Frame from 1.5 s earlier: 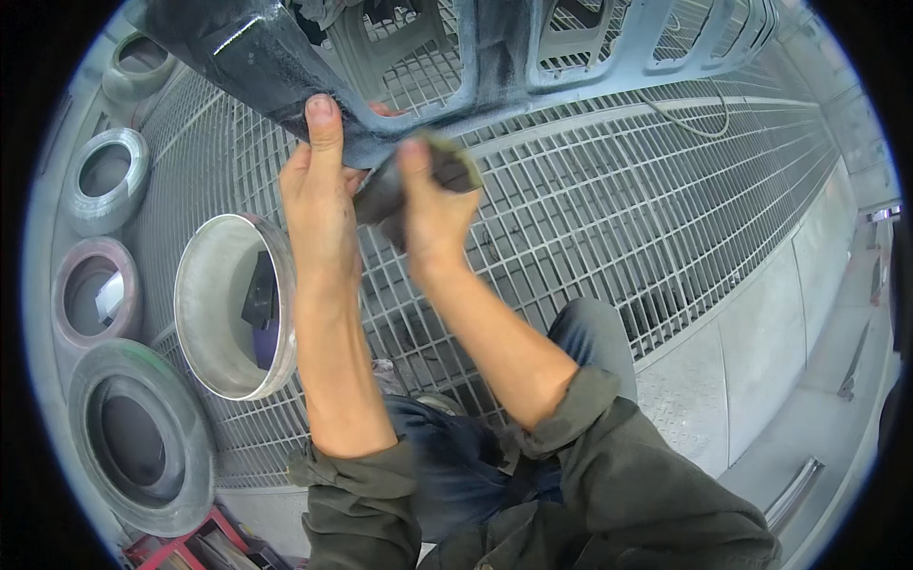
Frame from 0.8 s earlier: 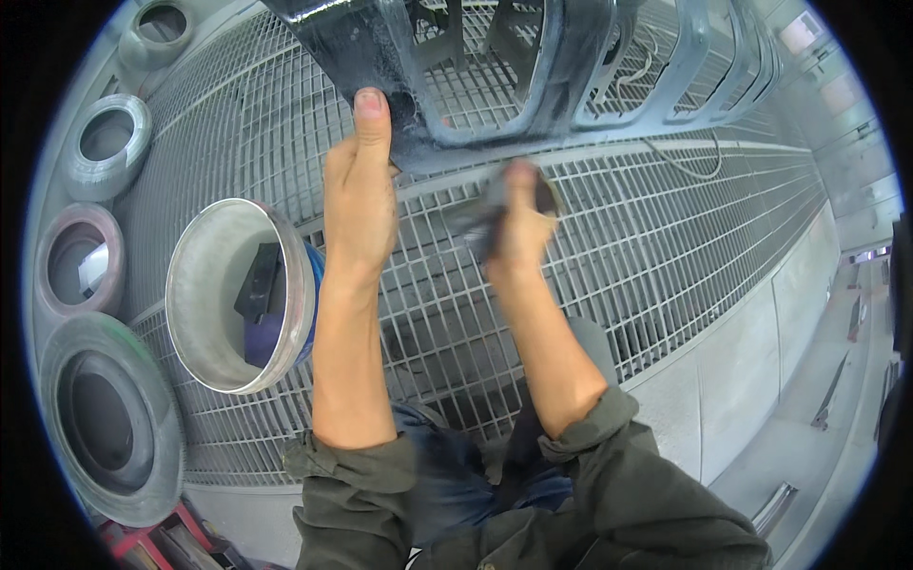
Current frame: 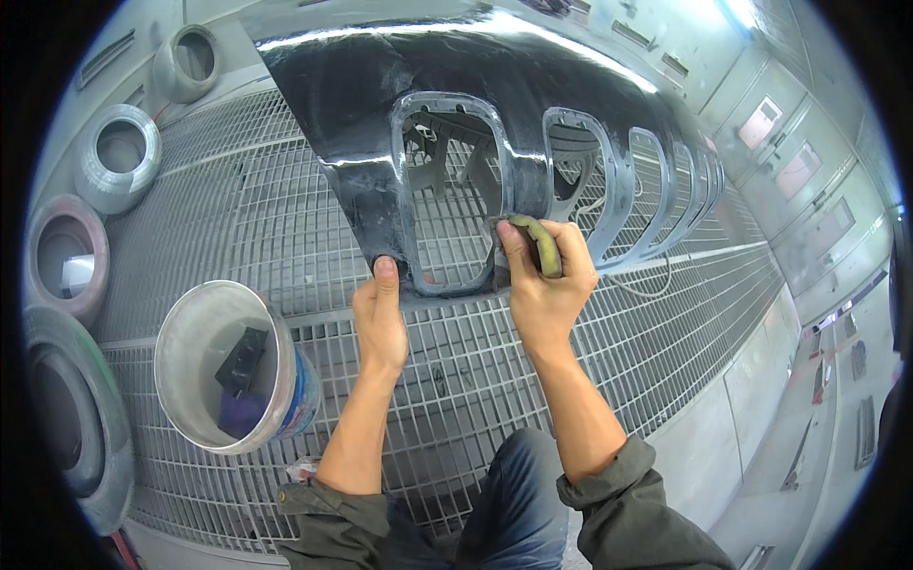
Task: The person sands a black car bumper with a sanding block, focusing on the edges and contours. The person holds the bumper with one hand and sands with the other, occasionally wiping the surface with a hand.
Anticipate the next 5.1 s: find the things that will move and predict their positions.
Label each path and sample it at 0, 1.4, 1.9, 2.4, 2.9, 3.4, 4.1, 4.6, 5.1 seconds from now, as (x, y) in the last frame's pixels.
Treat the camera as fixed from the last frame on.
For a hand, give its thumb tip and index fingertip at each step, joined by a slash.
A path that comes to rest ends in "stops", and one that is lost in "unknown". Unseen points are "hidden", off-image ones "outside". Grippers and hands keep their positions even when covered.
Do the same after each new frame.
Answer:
yellow sanding block wrapped in gray sandpaper: (532, 248) (538, 109) (522, 306) (523, 277) (489, 308) (515, 290) (448, 315) (463, 260) (447, 138)
right hand: (501, 229)/(526, 231) (509, 104)/(533, 108) (508, 284)/(520, 287) (497, 258)/(510, 260) (465, 291)/(476, 289) (488, 274)/(501, 280) (426, 291)/(431, 293) (426, 248)/(443, 244) (409, 132)/(432, 134)

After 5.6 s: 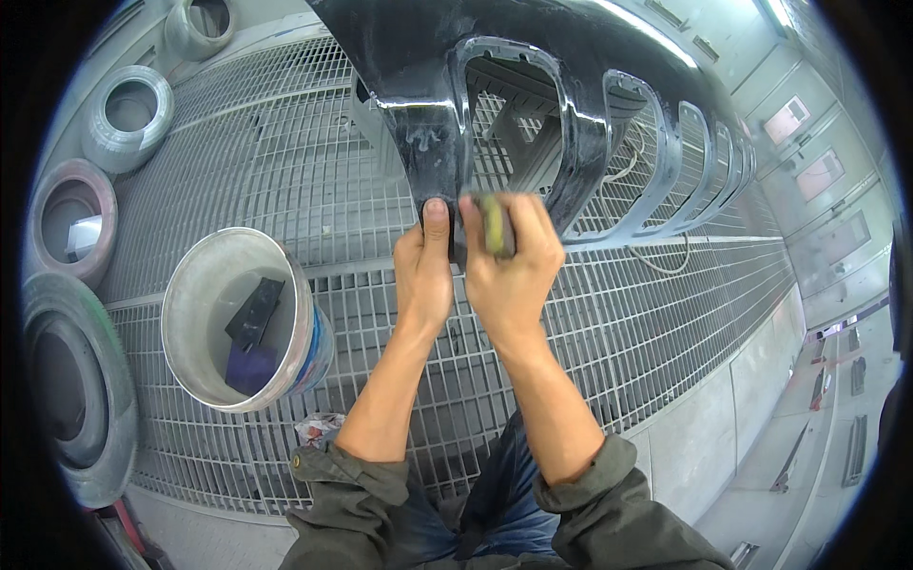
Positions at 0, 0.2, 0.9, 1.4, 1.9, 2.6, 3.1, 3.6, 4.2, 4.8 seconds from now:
yellow sanding block wrapped in gray sandpaper: (489, 227) (483, 263) (500, 236) (498, 266) (485, 264) (493, 252) (572, 230) (584, 201) (558, 247) (474, 254)
left hand: (429, 195)/(460, 247) (424, 195)/(457, 246) (422, 182)/(450, 245) (421, 189)/(453, 231) (421, 184)/(457, 225) (423, 182)/(449, 238) (421, 188)/(458, 223) stops
right hand: (471, 199)/(489, 200) (474, 243)/(487, 246) (473, 212)/(492, 215) (485, 242)/(502, 239) (473, 230)/(464, 236) (467, 228)/(482, 233) (544, 206)/(553, 207) (554, 184)/(572, 193) (530, 228)/(541, 230) (455, 238)/(464, 236)

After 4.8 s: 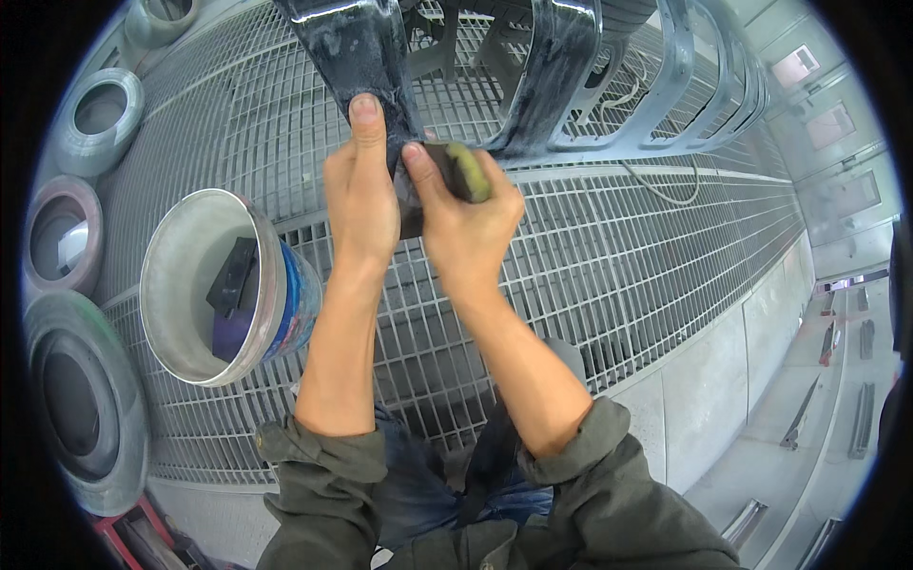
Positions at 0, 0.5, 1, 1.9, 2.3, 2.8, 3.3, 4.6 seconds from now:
yellow sanding block wrapped in gray sandpaper: (448, 175) (470, 186) (475, 128) (490, 101) outside outside outside outside
left hand: (357, 96)/(418, 138) (360, 104)/(415, 143) (368, 92)/(411, 169) (379, 109)/(412, 173) (385, 106)/(407, 187) (391, 105)/(418, 181) (393, 116)/(415, 179) (398, 123)/(433, 174)
right hand: (422, 158)/(435, 157) (439, 162)/(455, 166) (427, 114)/(450, 114) (447, 85)/(469, 75) outside outside outside outside

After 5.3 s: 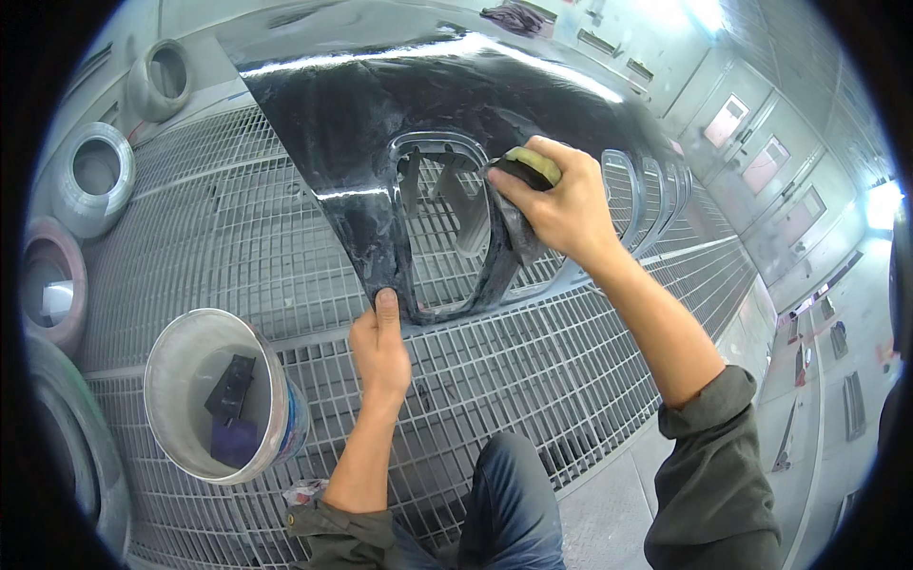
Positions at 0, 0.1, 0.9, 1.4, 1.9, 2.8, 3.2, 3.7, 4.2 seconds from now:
yellow sanding block wrapped in gray sandpaper: (525, 174) (527, 167) (506, 320) (492, 317) (514, 291) (465, 335) (433, 334) (442, 281) (442, 293)
left hand: (384, 287)/(407, 328) (383, 288)/(410, 322) (376, 279)/(415, 307) (374, 277)/(418, 301) (374, 275)/(416, 300) (373, 273)/(416, 295) (378, 276)/(414, 311) (377, 277)/(402, 322) (377, 275)/(402, 326)
right hand: (489, 168)/(514, 160) (488, 163)/(515, 158) (487, 302)/(505, 309) (467, 294)/(487, 300) (486, 271)/(503, 272) (452, 306)/(450, 312) (408, 336)/(414, 334) (419, 266)/(429, 260) (421, 279)/(432, 276)

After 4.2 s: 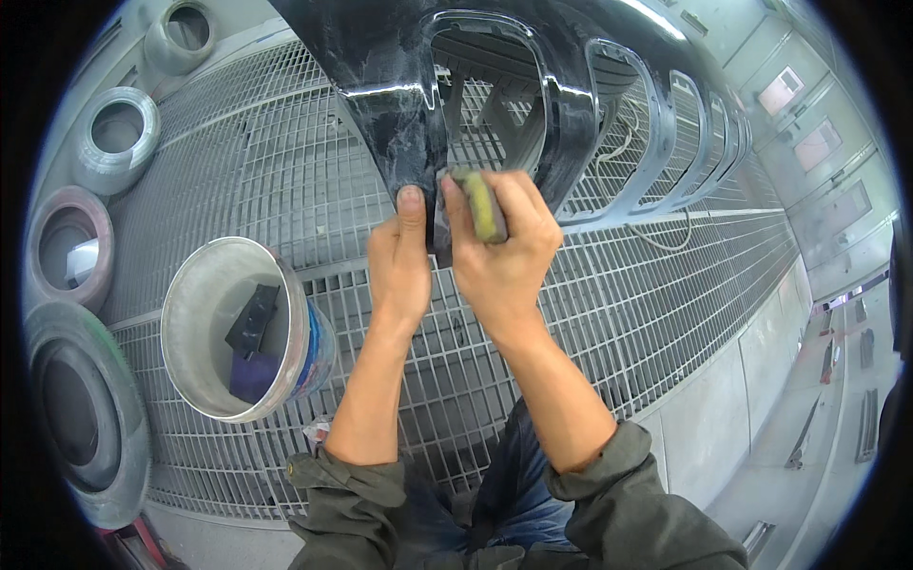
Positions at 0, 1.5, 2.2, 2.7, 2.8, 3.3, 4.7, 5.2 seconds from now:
yellow sanding block wrapped in gray sandpaper: (476, 207) (529, 29) (495, 50) (491, 47) (499, 32) (544, 51) (587, 177) (578, 104)
left hand: (400, 185)/(430, 247) (424, 194)/(427, 256) (425, 194)/(430, 255) (421, 195)/(429, 255) (418, 198)/(429, 255) (402, 195)/(413, 257) (385, 190)/(408, 203) (391, 183)/(415, 212)
right hand: (452, 189)/(465, 185) (556, 43)/outside (467, 71)/(448, 48) (469, 77)/(443, 59) (476, 52)/(454, 36) (542, 48)/(526, 34) (585, 154)/(577, 156) (560, 91)/(572, 102)

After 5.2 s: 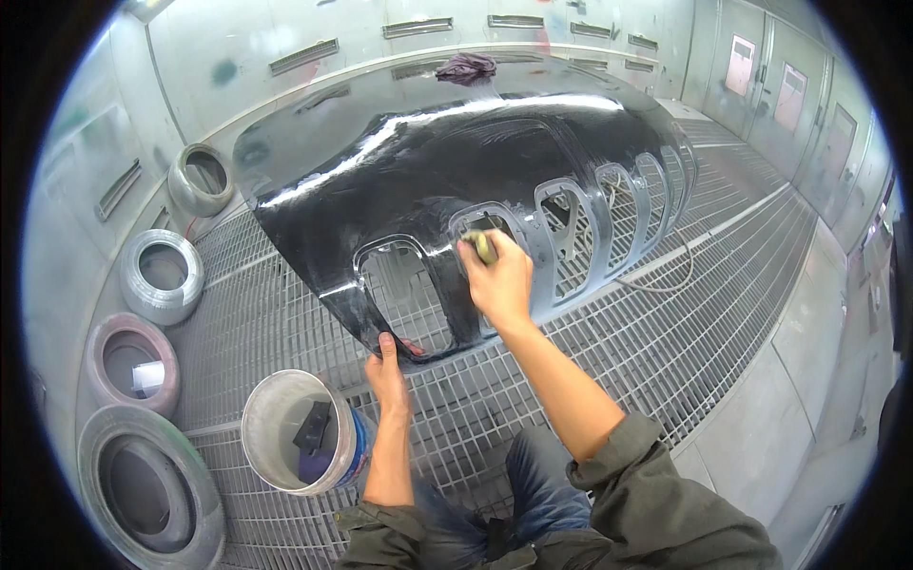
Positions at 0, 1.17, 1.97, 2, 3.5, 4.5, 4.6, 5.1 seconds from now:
yellow sanding block wrapped in gray sandpaper: (481, 248) (501, 340) (501, 341) (499, 340) (498, 277) (480, 391) (490, 399) (533, 334)
left hand: (380, 334)/(404, 346) (376, 333)/(400, 347) (373, 333)/(398, 345) (371, 333)/(396, 345) (382, 332)/(407, 348) (383, 332)/(407, 346) (381, 333)/(406, 347) (363, 342)/(401, 347)
right hand: (464, 246)/(477, 247) (487, 330)/(498, 326) (484, 332)/(496, 327) (483, 329)/(495, 324) (474, 273)/(487, 271) (492, 396)/(476, 369) (501, 400)/(491, 375) (548, 317)/(532, 313)

